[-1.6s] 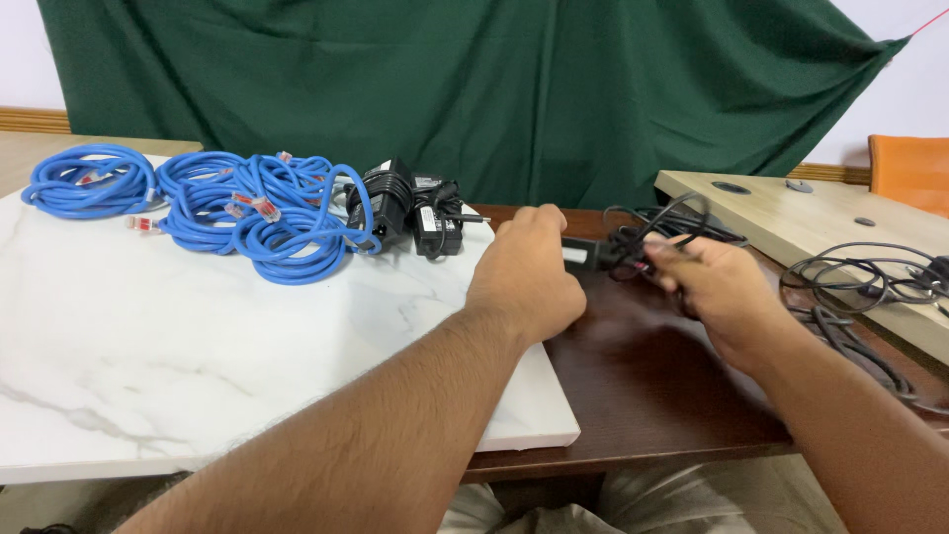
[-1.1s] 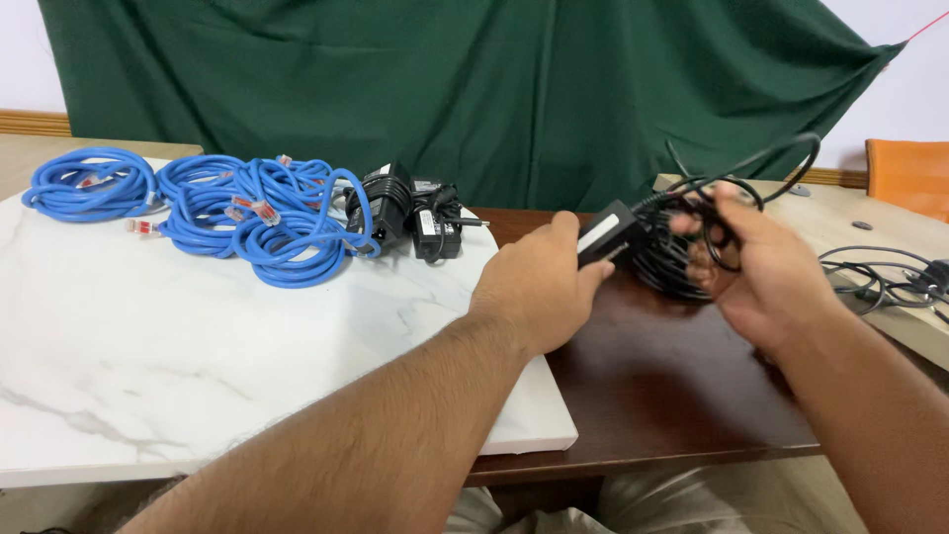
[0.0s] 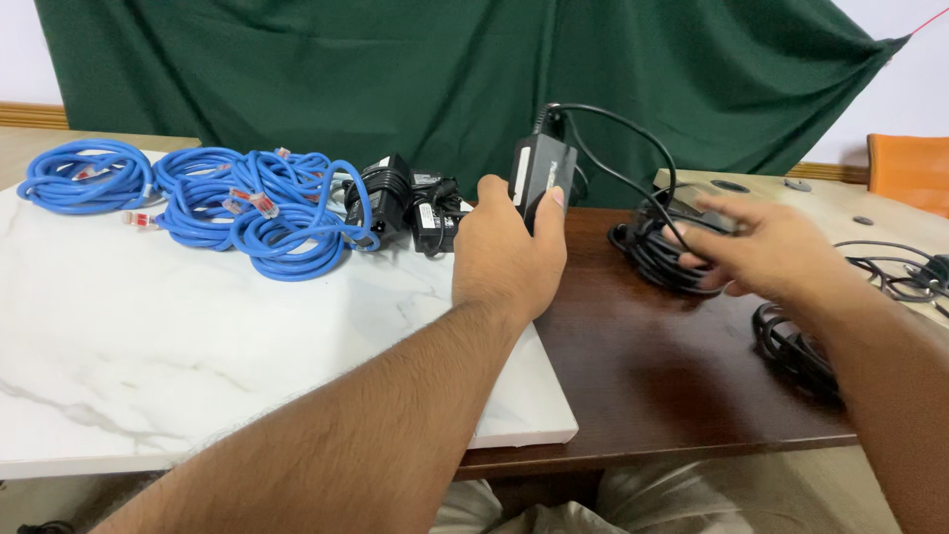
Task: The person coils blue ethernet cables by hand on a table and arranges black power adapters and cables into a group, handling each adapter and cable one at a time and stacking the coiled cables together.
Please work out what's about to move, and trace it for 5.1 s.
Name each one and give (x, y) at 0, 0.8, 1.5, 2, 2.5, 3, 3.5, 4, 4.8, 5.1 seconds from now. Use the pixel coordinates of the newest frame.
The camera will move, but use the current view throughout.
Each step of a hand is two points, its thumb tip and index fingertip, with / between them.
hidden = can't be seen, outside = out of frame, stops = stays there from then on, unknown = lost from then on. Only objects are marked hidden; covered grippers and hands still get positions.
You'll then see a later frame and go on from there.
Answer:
black power adapter with cord: (541, 182) (563, 205) (483, 173) (515, 179) (530, 190) (525, 191) (527, 198) (529, 203) (533, 217) (553, 230)
left hand: (554, 196)/(514, 204) (582, 222)/(548, 223) (502, 172)/(480, 193) (534, 186)/(507, 201) (545, 200)/(518, 212) (541, 199)/(509, 213) (541, 210)/(502, 212) (540, 225)/(510, 217) (550, 224)/(505, 215) (556, 215)/(548, 225)
right hand: (685, 236)/(704, 206) (658, 194)/(658, 184) (787, 206)/(783, 213) (850, 171)/(838, 184) (834, 145)/(819, 144) (652, 201)/(636, 224) (606, 241)/(602, 251) (592, 252)/(586, 276) (573, 204)/(556, 178) (573, 175)/(545, 155)

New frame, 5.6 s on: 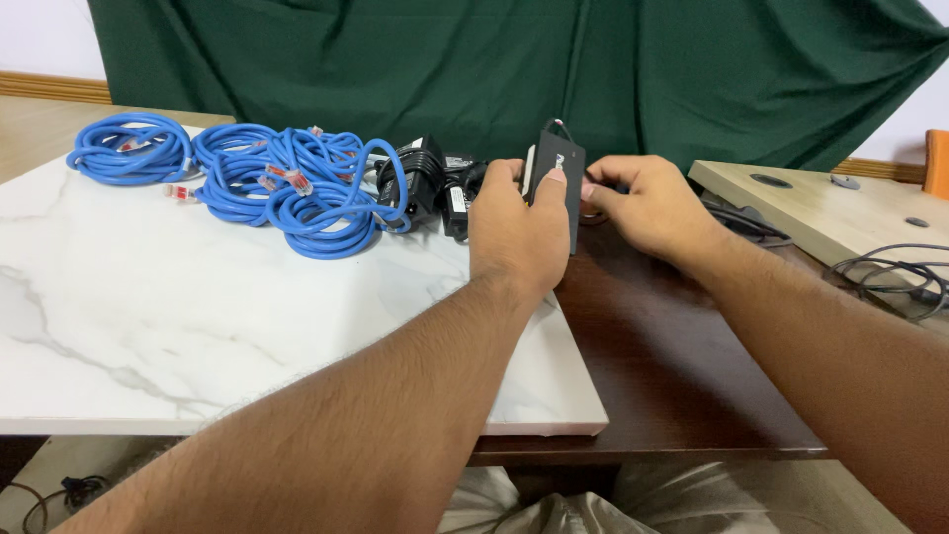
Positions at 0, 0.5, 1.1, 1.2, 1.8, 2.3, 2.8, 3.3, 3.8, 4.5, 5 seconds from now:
black power adapter with cord: (555, 187) (504, 162) (489, 152) (505, 151) (562, 171) (560, 183) (572, 181) (592, 192) (573, 235) (574, 236) (582, 239)
left hand: (554, 173)/(533, 171) (505, 152)/(483, 156) (494, 148)/(471, 148) (507, 146)/(483, 141) (561, 160)/(538, 157) (550, 159)/(550, 173) (550, 163)/(564, 195) (564, 154)/(565, 202) (525, 158)/(545, 201) (517, 149)/(539, 197) (564, 161)/(558, 208)
right hand: (584, 191)/(581, 198) (616, 185)/(621, 210) (704, 182)/(693, 192) (678, 186)/(683, 192) (589, 134)/(561, 137) (582, 185)/(553, 164) (577, 192)/(556, 190) (570, 202)/(577, 190) (542, 256)/(554, 179) (596, 214)/(573, 259) (602, 213)/(574, 238)

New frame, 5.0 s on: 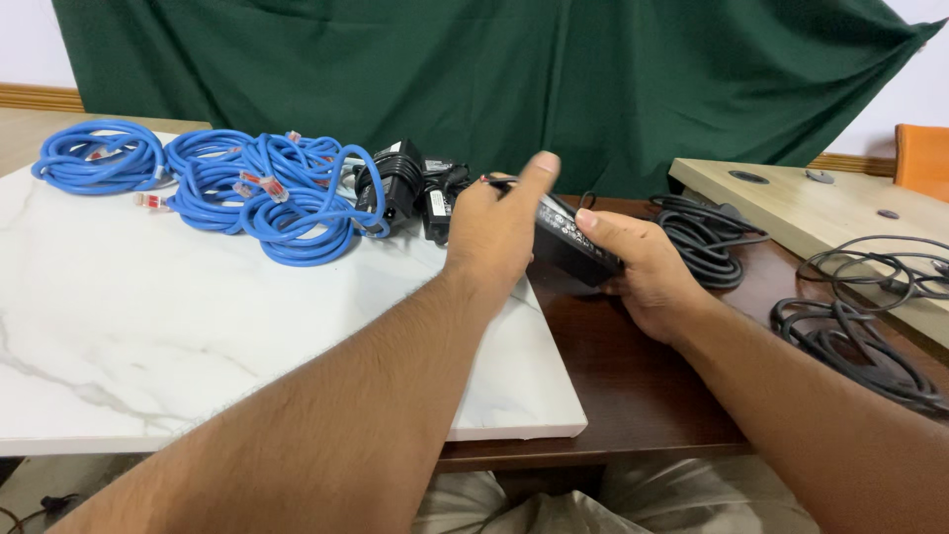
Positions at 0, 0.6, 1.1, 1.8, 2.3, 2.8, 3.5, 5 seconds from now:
black power adapter with cord: (566, 239) (563, 243) (581, 245) (575, 225) (585, 234) (577, 261) (580, 254) (558, 218)
left hand: (545, 162)/(541, 209) (533, 169)/(536, 234) (576, 183)/(554, 230) (573, 180)/(558, 223) (589, 206)/(558, 234) (593, 235)/(580, 273) (588, 235)/(576, 266) (562, 211)/(554, 242)
right hand: (585, 213)/(558, 238) (584, 211)/(559, 260) (611, 212)/(582, 237) (619, 201)/(596, 198) (627, 203)/(601, 221) (615, 218)/(588, 235) (603, 212)/(590, 219) (589, 217)/(576, 266)

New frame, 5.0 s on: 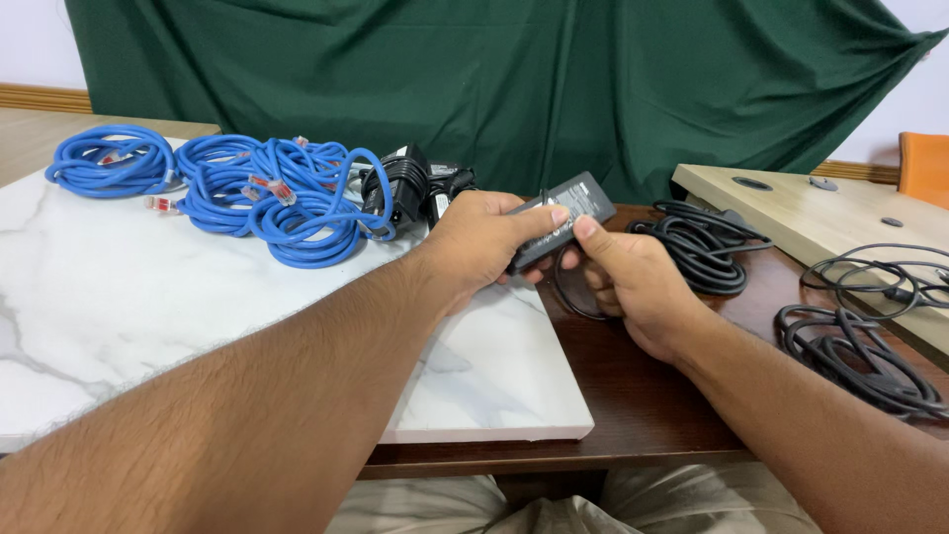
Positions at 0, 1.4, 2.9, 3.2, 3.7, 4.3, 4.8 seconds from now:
black power adapter with cord: (560, 220) (569, 217) (571, 228) (570, 229) (568, 233) (573, 230) (587, 210)
left hand: (564, 213)/(557, 244) (572, 238)/(546, 238) (563, 260)/(552, 227) (551, 261)/(554, 225) (556, 269)/(546, 228) (555, 253)/(584, 214) (587, 260)/(546, 233)
right hand: (591, 219)/(579, 267) (588, 216)/(573, 272) (601, 206)/(594, 267) (596, 213)/(582, 263) (591, 221)/(577, 271) (590, 204)/(587, 263) (613, 207)/(604, 259)

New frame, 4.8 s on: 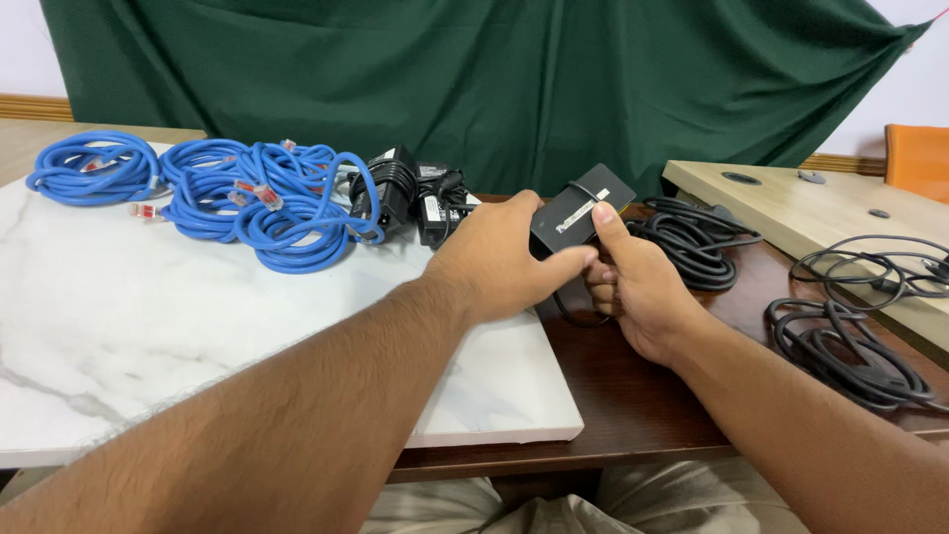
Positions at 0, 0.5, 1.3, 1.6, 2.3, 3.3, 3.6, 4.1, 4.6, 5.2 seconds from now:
black power adapter with cord: (580, 212) (583, 214) (572, 208) (582, 222) (583, 213) (569, 244) (587, 253) (602, 269) (594, 231) (565, 216)
left hand: (580, 263)/(539, 235) (573, 265)/(546, 237) (568, 255)/(536, 239) (559, 268)/(536, 241) (589, 231)/(542, 237) (575, 265)/(535, 250) (583, 270)/(554, 252) (594, 295)/(582, 245) (587, 255)/(554, 234) (571, 243)/(528, 226)
right hand: (606, 208)/(597, 261) (623, 203)/(589, 270) (602, 214)/(588, 256) (616, 189)/(597, 260) (608, 205)/(582, 260) (603, 258)/(616, 267) (587, 220)/(582, 222) (596, 228)/(586, 233) (597, 240)/(587, 234) (573, 264)/(581, 282)

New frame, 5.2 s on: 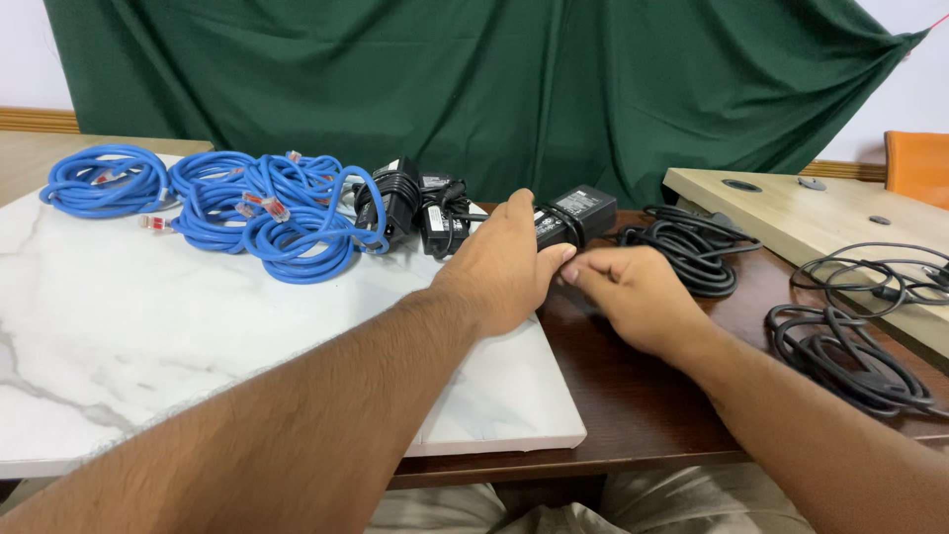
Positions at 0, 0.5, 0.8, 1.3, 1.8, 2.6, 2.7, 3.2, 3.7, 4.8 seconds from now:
black power adapter with cord: (562, 223) (554, 226) (557, 240) (577, 254) (583, 266) (566, 225) (561, 224) (566, 228) (561, 221) (571, 226)
left hand: (568, 250)/(525, 232) (550, 269)/(518, 235) (555, 284)/(525, 247) (596, 276)/(563, 242) (547, 302)/(551, 255) (536, 263)/(541, 231) (536, 261)/(537, 234) (532, 267)/(535, 183) (537, 260)/(526, 239) (539, 288)/(526, 240)
right hand: (570, 270)/(578, 288) (609, 270)/(609, 293) (585, 246)/(590, 250) (553, 224)/(560, 222) (565, 219)/(564, 224) (570, 263)/(562, 260) (564, 267)/(559, 271) (558, 229)/(550, 286) (563, 234)/(554, 285) (587, 212)/(571, 271)

